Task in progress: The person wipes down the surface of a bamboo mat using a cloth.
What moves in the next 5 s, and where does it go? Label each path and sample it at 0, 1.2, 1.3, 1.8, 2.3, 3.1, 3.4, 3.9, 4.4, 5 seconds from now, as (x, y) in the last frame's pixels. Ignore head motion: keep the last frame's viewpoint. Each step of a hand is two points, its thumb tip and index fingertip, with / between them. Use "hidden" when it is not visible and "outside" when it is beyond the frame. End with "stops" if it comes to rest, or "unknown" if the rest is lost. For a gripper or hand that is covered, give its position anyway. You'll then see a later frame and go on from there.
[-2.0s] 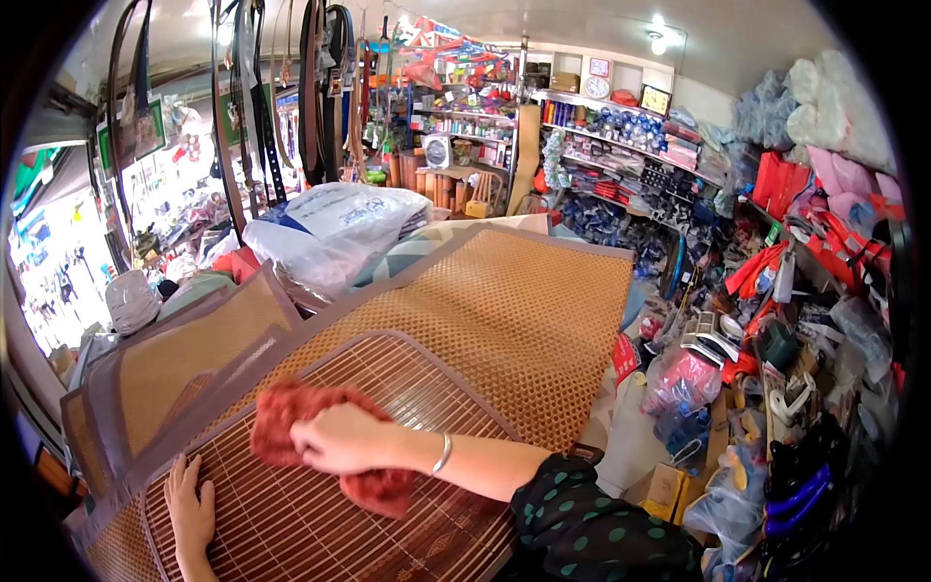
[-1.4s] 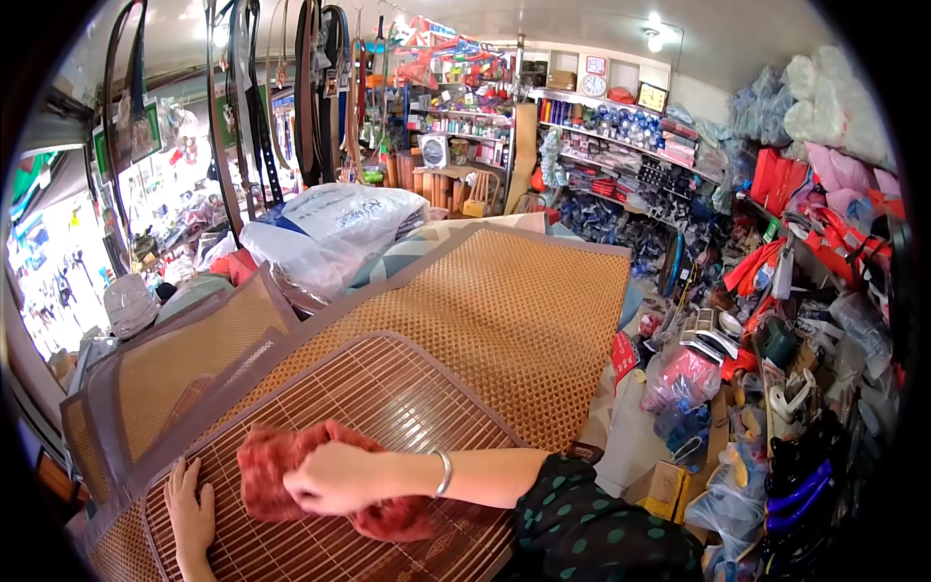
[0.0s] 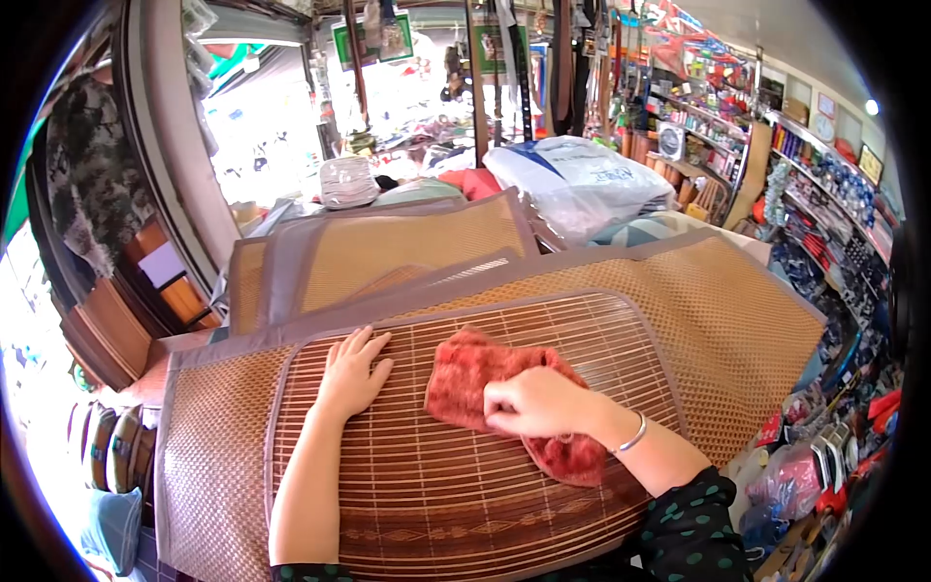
red fluffy cloth: (509, 397) (544, 318) (526, 338) (510, 322) (469, 360) (509, 337) (577, 311) (534, 327) (482, 381) (539, 336)
right hand: (495, 421)/(501, 415) (498, 360)/(499, 321) (478, 403)/(468, 355) (504, 316)/(507, 289) (453, 410)/(443, 363) (485, 351)/(479, 339) (549, 309)/(550, 296) (508, 333)/(504, 321) (462, 424)/(450, 408) (509, 350)/(506, 339)

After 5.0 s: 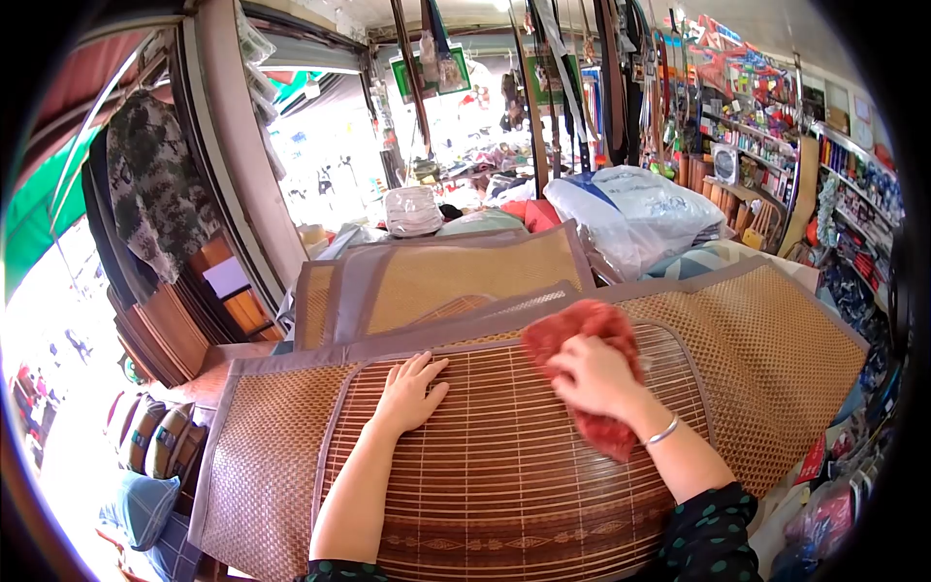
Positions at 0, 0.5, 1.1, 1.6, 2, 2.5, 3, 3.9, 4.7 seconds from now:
red fluffy cloth: (588, 367) (627, 344) (578, 367) (535, 405) (641, 347) (526, 470) (562, 436) (559, 498) (600, 508)
right hand: (559, 379)/(557, 368) (604, 336)/(604, 324) (555, 374)/(553, 365) (513, 442)/(507, 425) (616, 341)/(618, 329) (527, 508)/(515, 493) (559, 482)/(548, 466) (568, 539)/(554, 527) (607, 550)/(591, 540)

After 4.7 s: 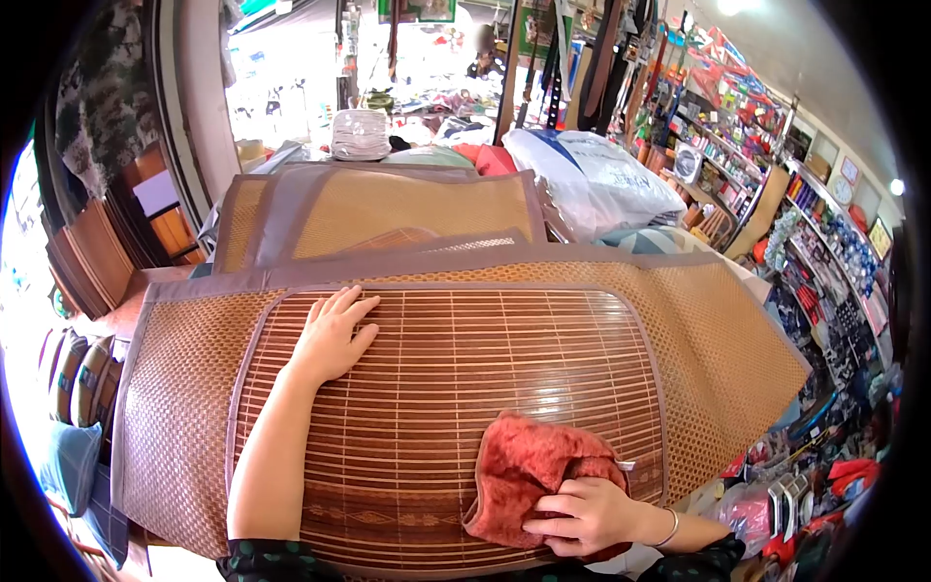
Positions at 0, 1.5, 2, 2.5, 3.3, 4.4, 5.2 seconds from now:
red fluffy cloth: (545, 482) (563, 473) (580, 451) (646, 385) (615, 359) (509, 384) (523, 365)
right hand: (552, 527)/(537, 516) (554, 513)/(553, 502) (556, 494)/(558, 481) (625, 379)/(631, 369) (588, 349)/(594, 343) (491, 399)/(495, 390) (509, 360)/(513, 351)

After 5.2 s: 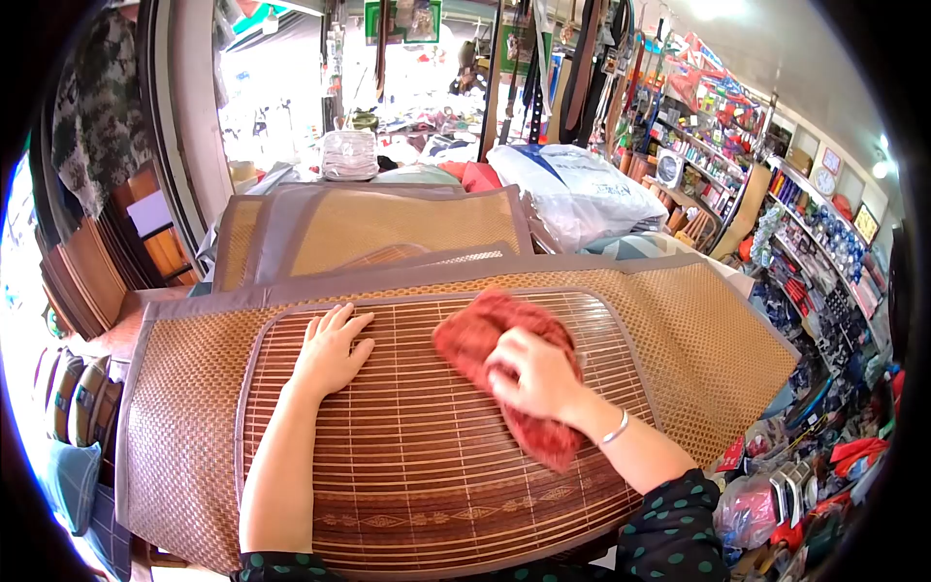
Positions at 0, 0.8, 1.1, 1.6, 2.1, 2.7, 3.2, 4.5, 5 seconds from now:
red fluffy cloth: (516, 367) (527, 345) (591, 308) (529, 338) (507, 363) (593, 319) (536, 335) (497, 374) (593, 324)
right hand: (503, 363)/(507, 355) (517, 332)/(522, 325) (568, 300)/(573, 296) (517, 323)/(522, 317) (486, 383)/(490, 374) (568, 306)/(574, 301) (515, 335)/(518, 330) (479, 403)/(482, 392) (572, 310)/(577, 307)

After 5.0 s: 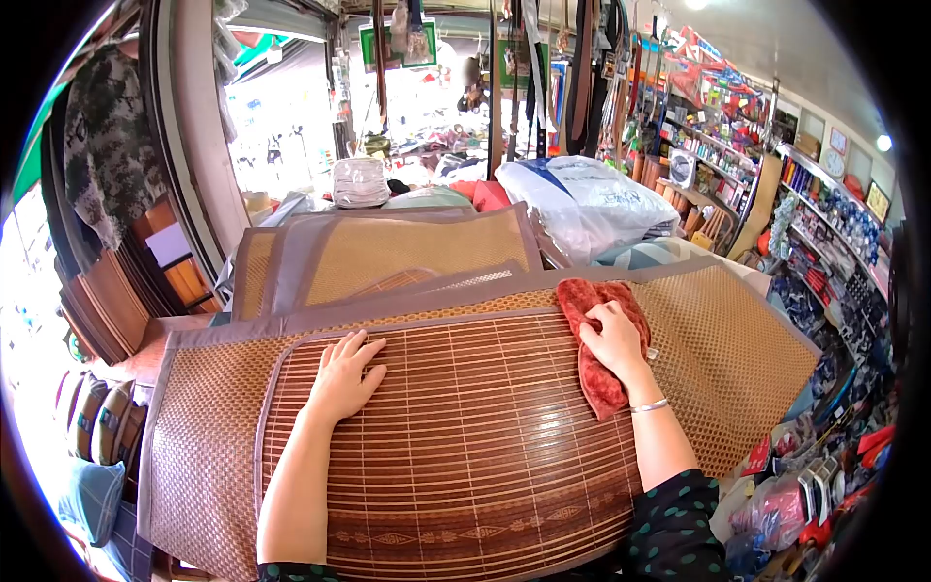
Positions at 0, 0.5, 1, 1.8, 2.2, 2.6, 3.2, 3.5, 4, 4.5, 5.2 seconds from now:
red fluffy cloth: (602, 339) (509, 393) (567, 355) (516, 391) (535, 368) (490, 422) (554, 365) (478, 439) (496, 414) (554, 367) (564, 365)
right hand: (581, 326)/(586, 323) (495, 414)/(495, 401) (541, 365)/(545, 359) (499, 428)/(492, 382) (514, 392)/(509, 354) (482, 462)/(464, 421) (528, 385)/(525, 348) (474, 480)/(450, 442) (487, 460)/(469, 419) (527, 394)/(522, 356) (540, 388)/(538, 351)

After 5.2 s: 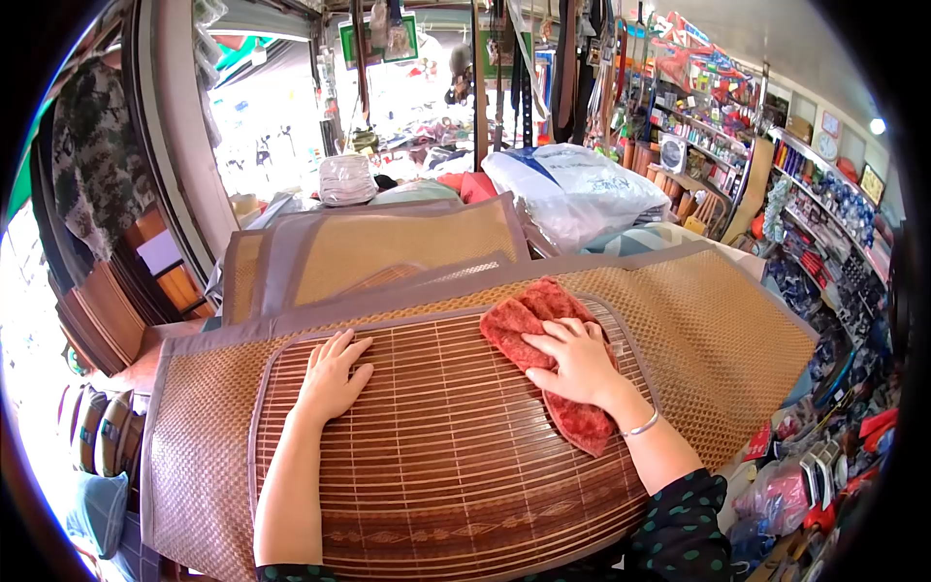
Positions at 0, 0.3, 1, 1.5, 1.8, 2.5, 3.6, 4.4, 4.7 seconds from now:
red fluffy cloth: (553, 356) (481, 441) (478, 449) (569, 362) (484, 438) (477, 452) (586, 344) (594, 345) (489, 435)
right hand: (528, 380)/(525, 343) (479, 493)/(451, 454) (479, 497)/(450, 461) (542, 380)/(543, 343) (483, 481)/(460, 444) (479, 498)/(455, 460) (563, 353)/(567, 321) (571, 349)/(577, 318) (492, 479)/(471, 441)

